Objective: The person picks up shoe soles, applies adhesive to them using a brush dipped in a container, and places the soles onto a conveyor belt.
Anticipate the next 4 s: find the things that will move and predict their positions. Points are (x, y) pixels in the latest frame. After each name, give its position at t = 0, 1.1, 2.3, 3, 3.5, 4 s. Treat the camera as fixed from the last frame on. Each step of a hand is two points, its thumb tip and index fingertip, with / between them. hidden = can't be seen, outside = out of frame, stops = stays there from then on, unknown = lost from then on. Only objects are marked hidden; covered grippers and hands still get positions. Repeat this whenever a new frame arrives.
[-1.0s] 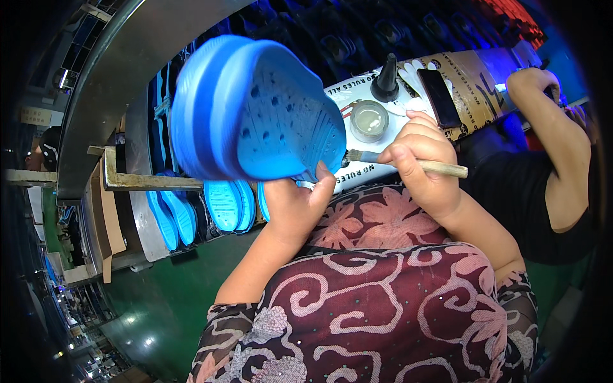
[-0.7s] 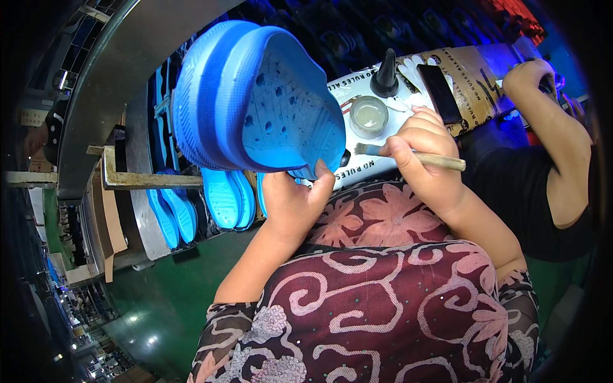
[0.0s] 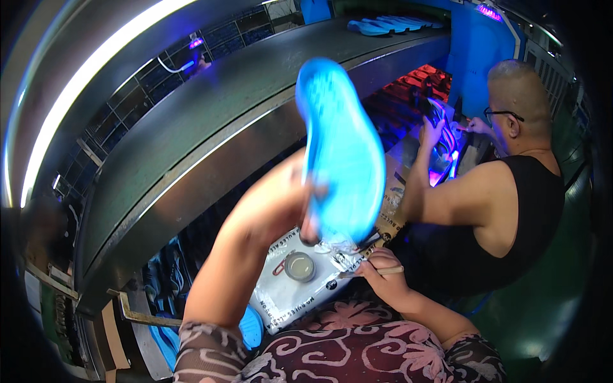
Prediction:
wooden-handled brush: (374, 272) (338, 255) (300, 279) (288, 299) (288, 304) (294, 307)
blue shoe sole: hidden (210, 320) (210, 281) (226, 274) (228, 274) (244, 284)
left hand: (318, 188)/(330, 170) (208, 340)/(202, 334) (245, 314)/(227, 301) (255, 316)/(239, 309) (255, 317)/(242, 310) (257, 316)/(249, 307)
right hand: (362, 264)/(362, 272) (329, 249)/(329, 258) (293, 266)/(293, 279) (275, 296)/(283, 301) (276, 299)/(282, 302) (271, 305)/(282, 308)

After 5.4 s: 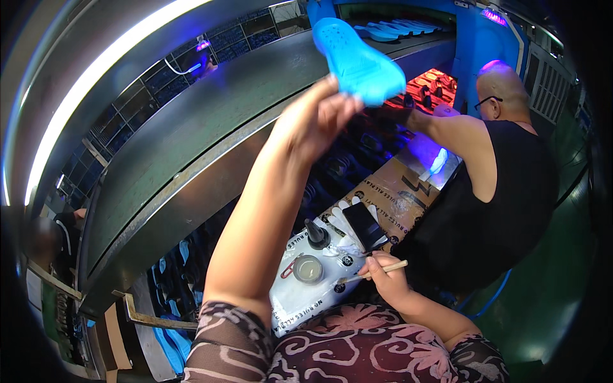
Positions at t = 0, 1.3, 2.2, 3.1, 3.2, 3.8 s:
wooden-handled brush: (375, 272) (352, 283) (312, 300) (308, 307) (307, 308) (315, 298)
blue shoe sole: hidden (259, 313) (224, 282) (225, 291) (224, 291) (217, 283)
left hand: (333, 91)/(338, 94) (252, 320)/(259, 314) (268, 313)/(248, 299) (274, 315)/(250, 300) (274, 314)/(250, 300) (266, 310)/(244, 297)
right hand: (368, 260)/(365, 272) (348, 267)/(345, 282) (295, 297)/(304, 302) (292, 306)/(301, 308) (291, 307)/(300, 309) (300, 291)/(308, 299)

